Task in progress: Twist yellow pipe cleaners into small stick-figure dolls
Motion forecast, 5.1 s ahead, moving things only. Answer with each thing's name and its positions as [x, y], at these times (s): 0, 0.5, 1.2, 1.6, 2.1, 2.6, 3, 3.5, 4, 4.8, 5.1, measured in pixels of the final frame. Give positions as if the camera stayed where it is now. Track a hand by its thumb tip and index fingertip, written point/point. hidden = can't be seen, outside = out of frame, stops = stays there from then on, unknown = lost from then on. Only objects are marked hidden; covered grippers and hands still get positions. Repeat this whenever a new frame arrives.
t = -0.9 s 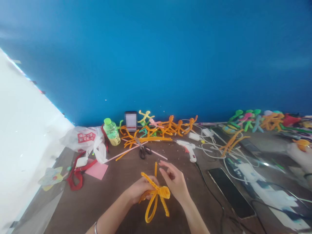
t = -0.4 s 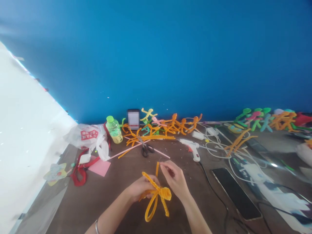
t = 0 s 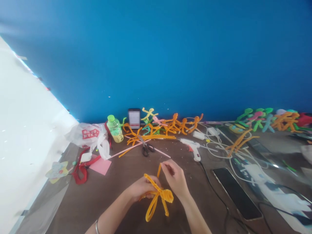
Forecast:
yellow pipe cleaner doll: [159, 192] [159, 192] [157, 192] [158, 195] [154, 195] [148, 186] [142, 178] [141, 177] [142, 175] [140, 155] [143, 149]
white hot glue gun: [193, 146] [193, 146] [193, 146] [193, 146] [193, 146] [193, 146] [193, 146] [194, 147] [201, 146] [199, 147] [199, 147]
left hand: [159, 190]/[158, 189] [159, 190]/[158, 188] [157, 189]/[156, 189] [159, 191]/[157, 191] [156, 191]/[154, 192] [149, 181]/[147, 183] [143, 174]/[142, 176] [142, 173]/[142, 175] [143, 173]/[142, 174] [140, 152]/[139, 155] [142, 148]/[142, 149]
right hand: [162, 164]/[162, 168] [165, 164]/[161, 166] [170, 158]/[164, 158] [158, 161]/[159, 166] [172, 159]/[171, 157] [188, 169]/[189, 175] [195, 184]/[193, 184] [193, 155]/[197, 156] [201, 154]/[207, 155] [145, 166]/[143, 163] [146, 156]/[144, 153]

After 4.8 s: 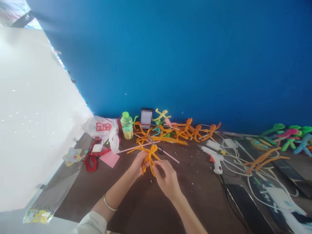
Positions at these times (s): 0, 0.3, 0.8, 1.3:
yellow pipe cleaner doll: [150, 155] [154, 150] [154, 144] [156, 144]
left hand: [150, 152]/[148, 155] [153, 149]/[152, 150] [153, 143]/[152, 143] [155, 142]/[153, 147]
right hand: [155, 166]/[153, 163] [156, 157]/[154, 154] [158, 152]/[154, 147] [163, 153]/[157, 145]

